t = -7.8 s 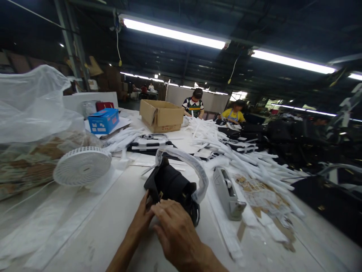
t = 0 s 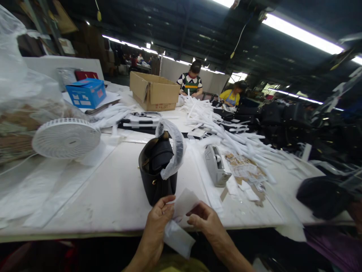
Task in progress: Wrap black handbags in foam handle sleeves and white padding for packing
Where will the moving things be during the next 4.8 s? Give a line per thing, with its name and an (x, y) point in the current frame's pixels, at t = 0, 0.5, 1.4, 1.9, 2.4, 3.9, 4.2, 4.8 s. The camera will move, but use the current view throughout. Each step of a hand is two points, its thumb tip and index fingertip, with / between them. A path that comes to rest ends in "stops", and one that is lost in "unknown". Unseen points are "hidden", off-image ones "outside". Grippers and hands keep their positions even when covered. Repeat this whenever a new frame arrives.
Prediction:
white foam handle sleeve: (181, 223) (190, 225) (194, 215) (184, 222) (173, 231) (137, 235) (135, 240) (141, 241)
left hand: (176, 205)/(173, 199) (192, 207)/(186, 212) (194, 211)/(190, 216) unknown
right hand: (189, 216)/(185, 209) (195, 210)/(200, 215) (243, 198)/(243, 198) (222, 160)/(222, 161) (238, 167)/(238, 165) (158, 206)/(158, 208) (155, 204)/(154, 204) (151, 211)/(151, 212)

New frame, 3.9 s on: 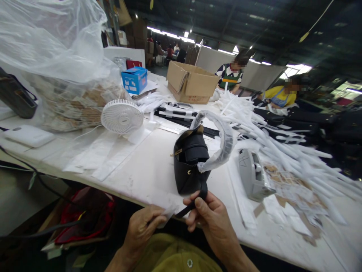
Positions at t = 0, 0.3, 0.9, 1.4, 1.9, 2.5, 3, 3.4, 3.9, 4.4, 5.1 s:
black handbag: (191, 164) (190, 163) (190, 164) (190, 164) (190, 161) (187, 156) (182, 154) (181, 160) (177, 160) (177, 161) (177, 166)
white foam handle sleeve: (169, 215) (167, 219) (172, 222) (181, 225) (196, 205) (186, 199) (181, 198) (174, 204) (169, 208) (171, 187) (172, 196)
left hand: (166, 216)/(166, 220) (166, 219)/(168, 222) (170, 216)/(172, 218) (177, 214)/(181, 217) (191, 189)/(192, 196) (186, 169)/(185, 172) (180, 178)/(176, 184) (175, 183)/(169, 192) (170, 186)/(173, 187) (168, 199)/(176, 190) (167, 223)/(177, 223)
right hand: (196, 198)/(192, 199) (193, 195)/(189, 194) (187, 200)/(184, 200) (188, 200)/(186, 198) (212, 189)/(202, 186) (201, 183)/(193, 186) (185, 169)/(184, 180) (182, 180)/(179, 192) (173, 175)/(178, 188) (170, 180)/(176, 189) (175, 173)/(180, 187)

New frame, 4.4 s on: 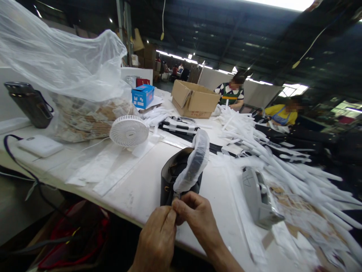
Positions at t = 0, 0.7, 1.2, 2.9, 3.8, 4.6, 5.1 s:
white foam handle sleeve: (175, 208) (175, 218) (176, 220) (177, 199) (174, 209) (181, 227) (181, 231)
left hand: (171, 221)/(180, 211) (169, 250)/(179, 251) (179, 203)/(183, 218) (186, 204)/(180, 209) (178, 208)/(180, 218) (181, 210)/(187, 229) (185, 213)/(189, 223)
right hand: (174, 199)/(179, 209) (179, 192)/(183, 208) (181, 193)/(184, 212) (286, 225)/(284, 230) (178, 201)/(183, 212) (182, 208)/(184, 213) (185, 209)/(193, 208)

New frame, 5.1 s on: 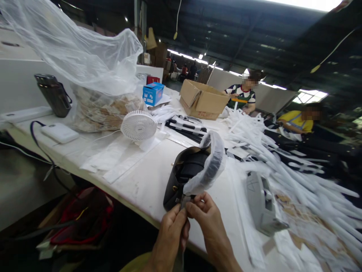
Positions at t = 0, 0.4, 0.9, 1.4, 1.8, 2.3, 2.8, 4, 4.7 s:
white foam handle sleeve: (183, 223) (181, 230) (186, 232) (183, 231) (180, 231) (179, 217) (176, 231) (173, 231) (172, 233)
left hand: (187, 206)/(191, 217) (181, 205)/(186, 212) (161, 189)/(167, 201) (175, 200)/(173, 208) (183, 209)/(184, 201) (183, 214)/(178, 220) (181, 206)/(177, 213) (181, 198)/(179, 206) (182, 197)/(180, 210)
right hand: (188, 203)/(195, 203) (186, 198)/(195, 200) (186, 199)/(195, 198) (183, 203)/(193, 200) (185, 201)/(195, 201) (181, 214)/(189, 198) (183, 198)/(189, 195) (202, 194)/(197, 204) (188, 196)/(189, 209)

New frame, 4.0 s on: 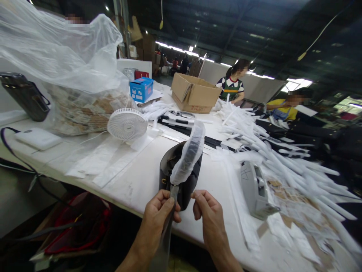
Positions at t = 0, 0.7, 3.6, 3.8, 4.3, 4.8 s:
black handbag: (179, 174) (179, 173) (201, 181) (203, 180) (185, 170) (182, 169)
white foam handle sleeve: (167, 230) (167, 233) (229, 205) (225, 210) (220, 183) hidden
right hand: (196, 189)/(192, 199) (181, 193)/(183, 206) (225, 209)/(222, 183) (217, 219)/(224, 191) (221, 185)/(229, 170) (201, 174)/(198, 169)

